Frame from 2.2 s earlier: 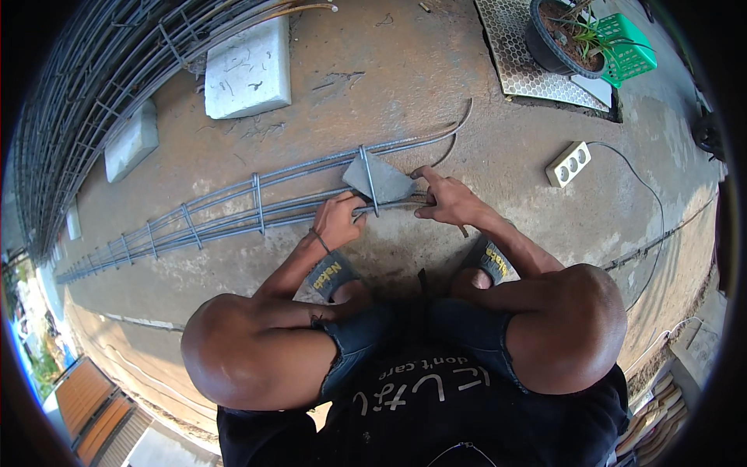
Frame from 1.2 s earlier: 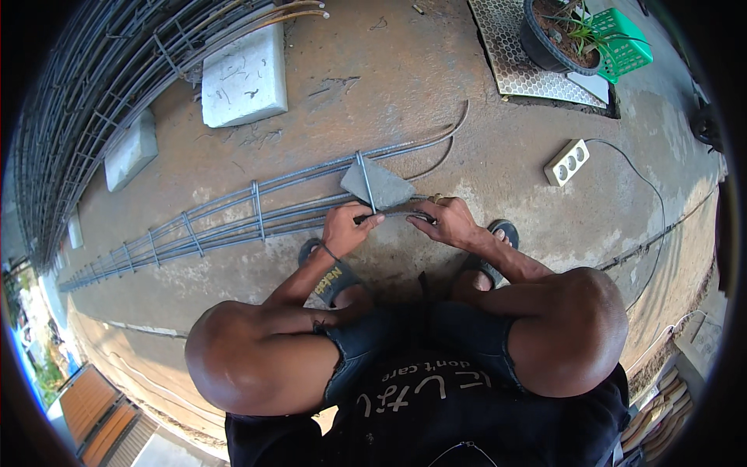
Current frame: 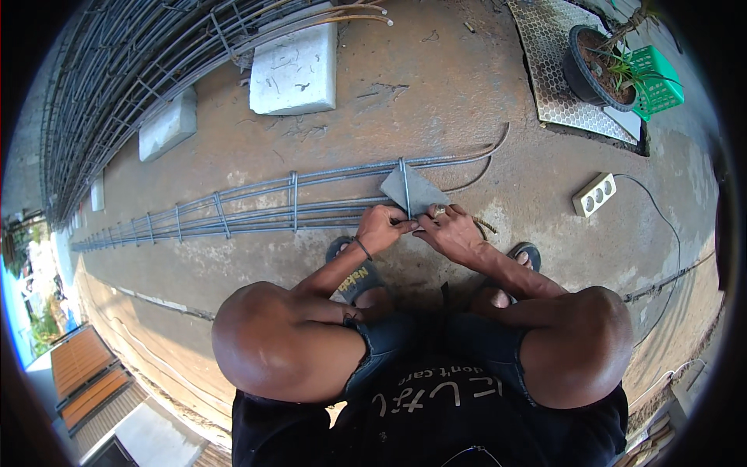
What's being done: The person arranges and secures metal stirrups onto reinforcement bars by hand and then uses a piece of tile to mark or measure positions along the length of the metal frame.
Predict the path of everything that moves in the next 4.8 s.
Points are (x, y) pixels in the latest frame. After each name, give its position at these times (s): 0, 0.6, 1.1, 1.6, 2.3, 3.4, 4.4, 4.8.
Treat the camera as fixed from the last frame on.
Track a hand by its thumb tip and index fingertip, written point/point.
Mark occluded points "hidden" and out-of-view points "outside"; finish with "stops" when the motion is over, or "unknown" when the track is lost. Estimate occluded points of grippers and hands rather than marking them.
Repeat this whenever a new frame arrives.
left hand: (420, 226)/(410, 221) (307, 187)/(293, 185) (300, 191)/(299, 197) (310, 194)/(303, 197) (309, 190)/(297, 176) (378, 203)/(379, 192) (391, 210)/(392, 200) (409, 225)/(407, 215)

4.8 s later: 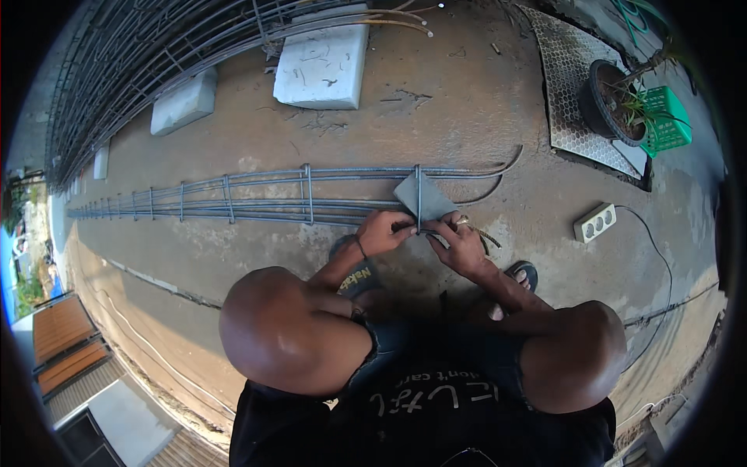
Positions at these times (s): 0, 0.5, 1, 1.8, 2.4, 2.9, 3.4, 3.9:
long rebar with hooked end: (477, 175) (477, 175) (477, 175) (477, 175) (477, 175) (474, 176) (493, 177) (488, 180)
left hand: (414, 232)/(413, 222) (412, 235)/(411, 225) (409, 234)/(412, 228) (253, 203)/(291, 174) (351, 168)/(351, 149) (377, 176)/(379, 166) stops
right hand: (433, 241)/(429, 227) (443, 236)/(437, 217) (447, 239)/(448, 221) (608, 338)/(574, 308) (547, 211)/(545, 207) (513, 147)/(527, 154) (537, 175)/(538, 178) (524, 195)/(530, 202)

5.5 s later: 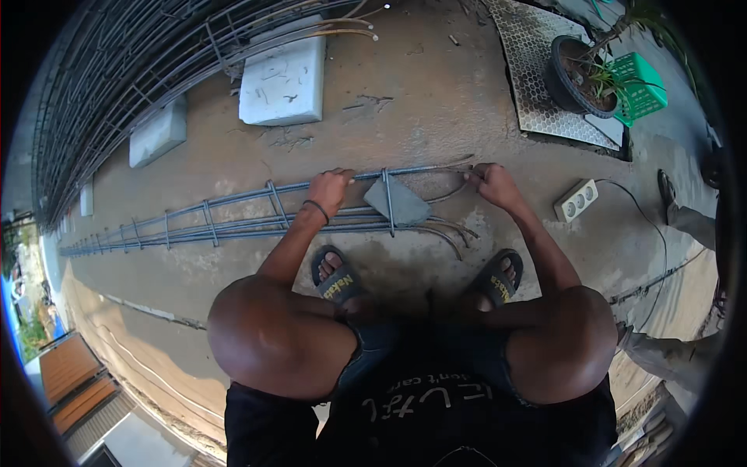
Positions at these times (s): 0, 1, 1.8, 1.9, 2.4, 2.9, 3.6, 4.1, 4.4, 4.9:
long rebar with hooked end: (434, 169) (448, 176) stops
left hand: (349, 180)/(355, 174) (363, 178)/(365, 169) (354, 185)/(368, 167) (354, 185)/(368, 167) (356, 180)/(369, 166) (363, 174)/(369, 160) (400, 231)/(379, 234) (401, 229)/(391, 239) (398, 231)/(393, 242) (379, 219)/(365, 222)
right hand: (472, 174)/(480, 179) (477, 202)/(486, 189) (489, 173)/(482, 166) (490, 173)/(482, 165) (483, 181)/(484, 176) (488, 174)/(491, 168) (476, 216)/(481, 206) (463, 218)/(467, 207) (455, 207)/(460, 196) (476, 204)/(479, 194)

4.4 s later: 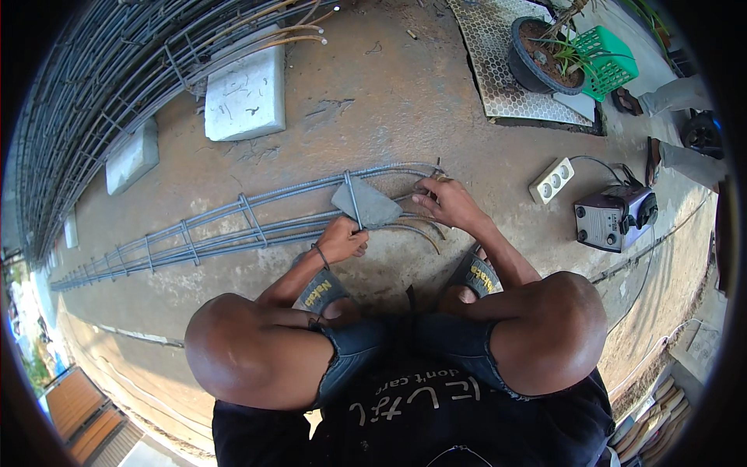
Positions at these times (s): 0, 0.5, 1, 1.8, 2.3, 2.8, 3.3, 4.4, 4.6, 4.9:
rectangular steel stirrup: (252, 221) (252, 221) (250, 221) (249, 223) (241, 223) (238, 225) (237, 232) stops
left hand: (367, 233)/(364, 245) (345, 225)/(333, 230) (266, 233)/(258, 223) (261, 224)/(249, 229) (243, 218)/(240, 214) (242, 214)/(240, 211) (231, 202)/(238, 205) (369, 246)/(356, 232) (357, 241)/(356, 228) (353, 244)/(356, 231)
right hand: (418, 201)/(422, 190) (439, 195)/(441, 184) (439, 199)/(442, 189) (444, 197)/(447, 186) (447, 200)/(448, 189) (443, 198)/(446, 188) (443, 200)/(444, 189) (414, 228)/(415, 213) (412, 232)/(413, 221) (417, 234)/(415, 228)

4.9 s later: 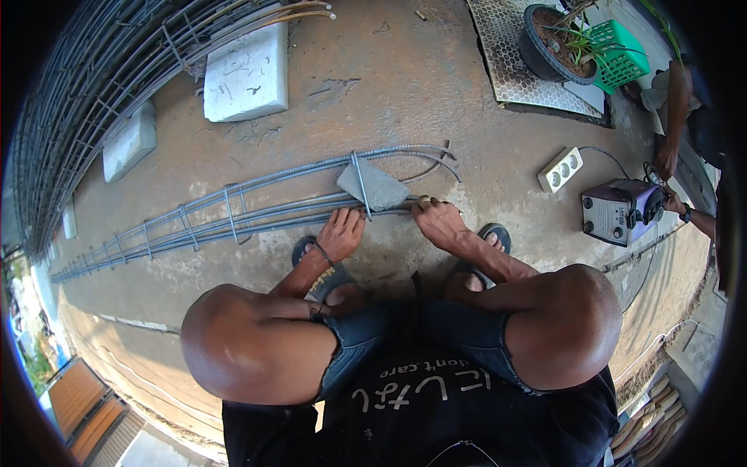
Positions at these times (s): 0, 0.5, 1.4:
left hand: (359, 226)/(362, 213) (376, 222)/(364, 217) (371, 221)/(366, 216)
right hand: (425, 217)/(423, 212) (419, 223)/(427, 216) (429, 216)/(436, 203)

